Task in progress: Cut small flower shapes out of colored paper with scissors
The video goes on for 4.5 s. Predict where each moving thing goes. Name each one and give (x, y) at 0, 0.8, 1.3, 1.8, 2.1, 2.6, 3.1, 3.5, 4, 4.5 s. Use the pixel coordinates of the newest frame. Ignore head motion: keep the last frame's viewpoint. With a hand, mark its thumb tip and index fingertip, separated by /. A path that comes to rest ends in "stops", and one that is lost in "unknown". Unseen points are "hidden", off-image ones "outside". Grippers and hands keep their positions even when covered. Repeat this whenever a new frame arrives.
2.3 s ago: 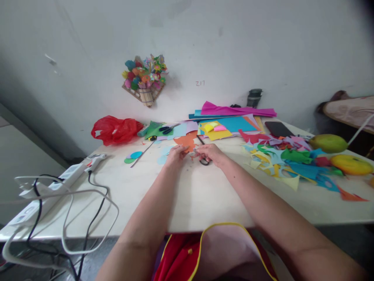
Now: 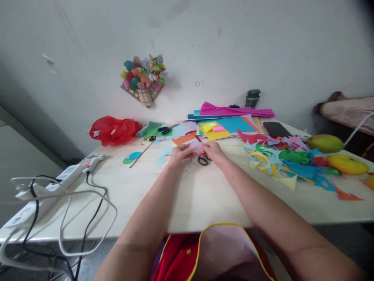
black-handled scissors: (200, 158) (200, 158) (200, 158) (200, 158) (200, 158) (200, 158) (198, 156) (199, 152) (203, 144) (196, 143)
lilac paper flower: (196, 147) (195, 145) (200, 144) (197, 145) (192, 145) (184, 142) (184, 143) (184, 142) (189, 145) (188, 148)
orange paper flower: (193, 154) (194, 154) (182, 152) (185, 159) stops
left hand: (195, 147)/(195, 146) (197, 152)/(193, 148) (183, 144)/(177, 151) unknown
right hand: (199, 144)/(200, 150) (199, 143)/(201, 147) (205, 141)/(204, 145) (201, 142)/(200, 145) (196, 142)/(195, 145) (207, 157)/(206, 153) (206, 158)/(205, 156) (209, 156)/(205, 154) (197, 145)/(201, 141) (194, 149)/(199, 142)

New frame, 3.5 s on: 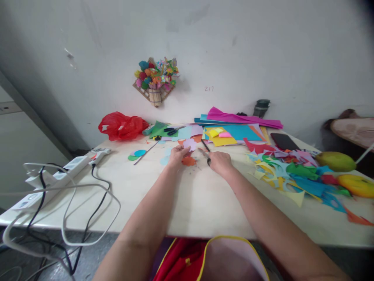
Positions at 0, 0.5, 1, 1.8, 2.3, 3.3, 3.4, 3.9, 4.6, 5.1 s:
black-handled scissors: (206, 157) (211, 149) (206, 147) (206, 154) stops
left hand: (192, 147)/(188, 149) (195, 150)/(194, 150) (200, 153)/(199, 152) (192, 147)/(192, 146) stops
right hand: (213, 161)/(209, 159) (203, 149)/(207, 146) (199, 153)/(205, 147) (201, 156)/(204, 160) (201, 157)/(204, 161) (201, 158)/(203, 160) (201, 158)/(203, 160) (201, 159)/(202, 159) (201, 159)/(202, 160) (203, 154)/(203, 159)

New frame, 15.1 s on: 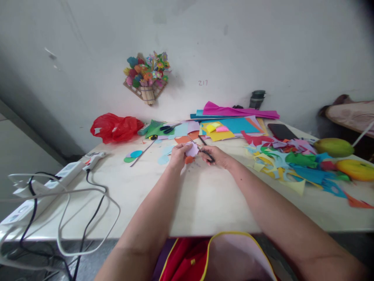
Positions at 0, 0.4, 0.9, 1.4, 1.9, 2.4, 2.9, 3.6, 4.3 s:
black-handled scissors: (203, 151) (203, 151) (210, 143) (210, 141) (210, 142) (209, 142) (210, 141) (210, 141) (209, 143)
left hand: (193, 144)/(189, 146) (192, 144)/(188, 147) (197, 148)/(194, 149) (199, 150)/(197, 150) (200, 151)/(197, 151) (200, 151)/(198, 151) (197, 148)/(196, 147) (199, 149)/(198, 151) (200, 151)/(197, 153)
right hand: (198, 154)/(199, 155) (198, 154)/(199, 155) (202, 149)/(204, 144) (203, 148)/(206, 143) (203, 150)/(205, 144) (202, 150)/(204, 142) (203, 148)/(205, 142) (202, 149)/(206, 142) (201, 151)/(204, 144)

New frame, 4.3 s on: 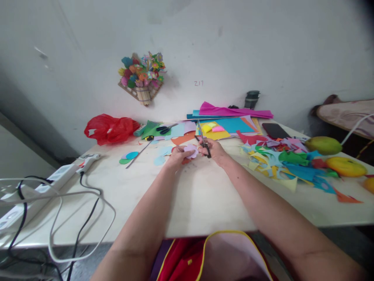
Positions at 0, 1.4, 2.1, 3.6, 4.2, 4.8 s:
black-handled scissors: (205, 144) (201, 152) stops
lilac paper flower: (191, 151) (184, 146) stops
left hand: (196, 151)/(193, 153) (190, 146)/(189, 145) stops
right hand: (197, 151)/(200, 144) (194, 155)/(198, 156) stops

